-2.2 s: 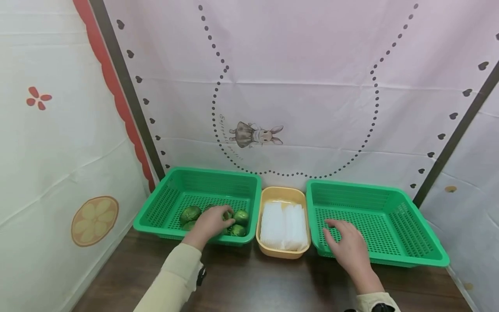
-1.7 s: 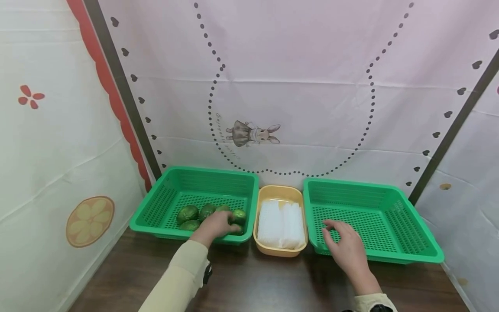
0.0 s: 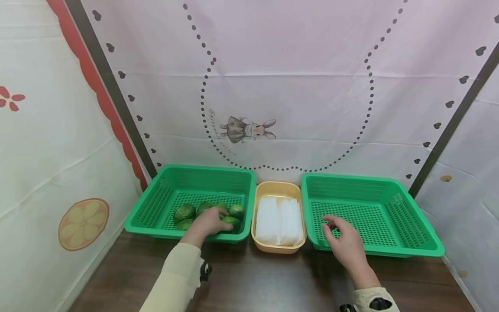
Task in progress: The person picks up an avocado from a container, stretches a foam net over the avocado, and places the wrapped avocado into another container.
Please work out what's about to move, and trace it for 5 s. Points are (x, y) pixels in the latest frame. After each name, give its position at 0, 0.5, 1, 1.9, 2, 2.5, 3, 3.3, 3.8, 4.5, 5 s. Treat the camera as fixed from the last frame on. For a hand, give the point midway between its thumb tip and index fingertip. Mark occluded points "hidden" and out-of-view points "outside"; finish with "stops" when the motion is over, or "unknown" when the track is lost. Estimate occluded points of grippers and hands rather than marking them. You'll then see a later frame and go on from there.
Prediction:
green avocado: (230, 224) (225, 214) (229, 213) (249, 247) (250, 253) (250, 269) (250, 273) (250, 273) (251, 274) stops
left hand: (221, 220) (215, 211) (217, 212) (232, 246) (234, 249) (236, 266) (237, 268) (237, 268) (238, 269) (234, 264) (223, 250)
right hand: (311, 221) (304, 223) (291, 224) (284, 227) (283, 229) (291, 229) (294, 229) (294, 230) (295, 230) (294, 229) (260, 226)

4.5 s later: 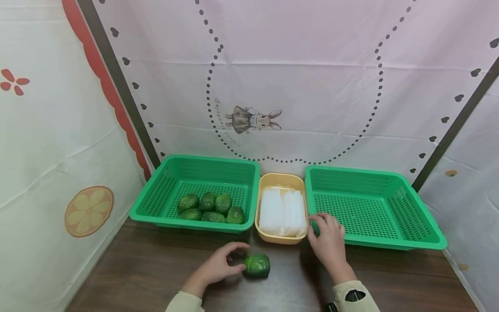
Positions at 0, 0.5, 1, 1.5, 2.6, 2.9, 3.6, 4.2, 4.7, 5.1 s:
green avocado: (257, 265) (257, 265) (257, 265) (257, 265) (257, 265) (257, 265) (257, 265) (256, 266) (261, 265) (279, 251)
white foam net: hidden hidden hidden (284, 208) (256, 245) (256, 248) (251, 249) (237, 247) (236, 249) (243, 254)
left hand: (238, 253) (227, 240) (227, 241) (227, 242) (243, 240) (247, 247) (242, 248) (224, 247) (225, 249) (233, 255)
right hand: (298, 221) (264, 218) (264, 219) (270, 215) (259, 236) (255, 236) (255, 240) (250, 255) (252, 260) (271, 250)

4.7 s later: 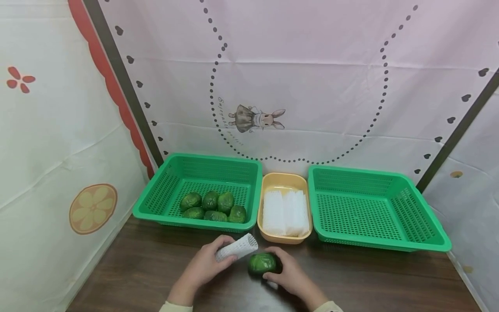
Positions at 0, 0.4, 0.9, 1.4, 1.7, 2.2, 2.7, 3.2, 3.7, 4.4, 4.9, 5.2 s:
green avocado: (263, 264) (282, 251) (284, 247) (288, 249) (289, 249) (285, 252) (283, 254) (281, 256) (283, 257) (273, 262) (270, 265) (266, 253)
white foam net: (238, 248) (245, 253) (254, 251) (261, 252) (262, 252) (264, 255) (266, 255) (269, 259) (271, 259) (272, 262) (271, 266) (268, 253)
left hand: (227, 248) (236, 254) (246, 250) (251, 250) (252, 252) (258, 252) (262, 252) (268, 255) (258, 256) (263, 259) (267, 261) (264, 247)
right hand: (254, 260) (274, 250) (276, 245) (279, 247) (281, 246) (277, 250) (275, 252) (272, 254) (281, 253) (275, 261) (268, 265) (280, 251)

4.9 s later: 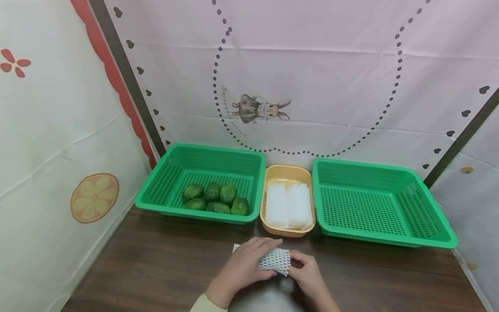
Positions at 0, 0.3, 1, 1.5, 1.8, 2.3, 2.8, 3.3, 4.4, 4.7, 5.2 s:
green avocado: (273, 260) (269, 248) (275, 246) (276, 248) (287, 239) (309, 218) (323, 204) (341, 187) (333, 207) stops
white foam net: (274, 260) (270, 248) (274, 249) (275, 252) (287, 243) (309, 221) (322, 207) (340, 190) (332, 206) stops
left hand: (269, 255) (266, 242) (261, 228) (262, 229) (250, 217) (235, 216) stops
right hand: (270, 258) (282, 245) (271, 239) (269, 239) (281, 232) (303, 215) (316, 199) (335, 182) (326, 202) (325, 203) (324, 206)

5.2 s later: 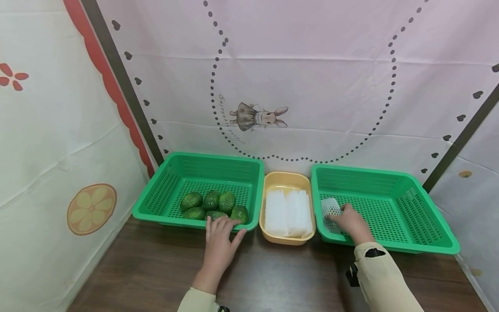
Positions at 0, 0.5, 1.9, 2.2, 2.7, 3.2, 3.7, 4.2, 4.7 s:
green avocado: (239, 214) (239, 214) (242, 215) (242, 213) (239, 198) (239, 205) (244, 215) (259, 241) (264, 253)
left hand: (234, 225) (234, 225) (237, 212) (237, 210) (235, 197) (229, 203) (238, 209) (255, 240) (260, 249)
right hand: (324, 212) (328, 200) (283, 233) (284, 235) (286, 234) (288, 234) (291, 235) stops

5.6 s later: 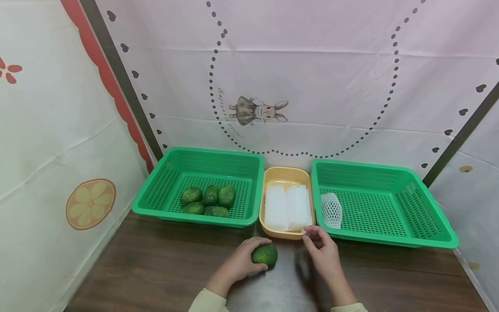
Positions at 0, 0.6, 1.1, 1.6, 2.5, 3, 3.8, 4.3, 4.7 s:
white foam net: hidden hidden hidden (276, 196) (278, 200) (291, 201) (267, 256) (263, 254) (261, 250)
left hand: (260, 252) (260, 256) (259, 255) (237, 248) (240, 250) (243, 243) (250, 250) (254, 253) (242, 249)
right hand: (293, 230) (293, 231) (288, 227) (262, 210) (270, 207) (294, 203) (270, 249) (264, 240) (263, 242)

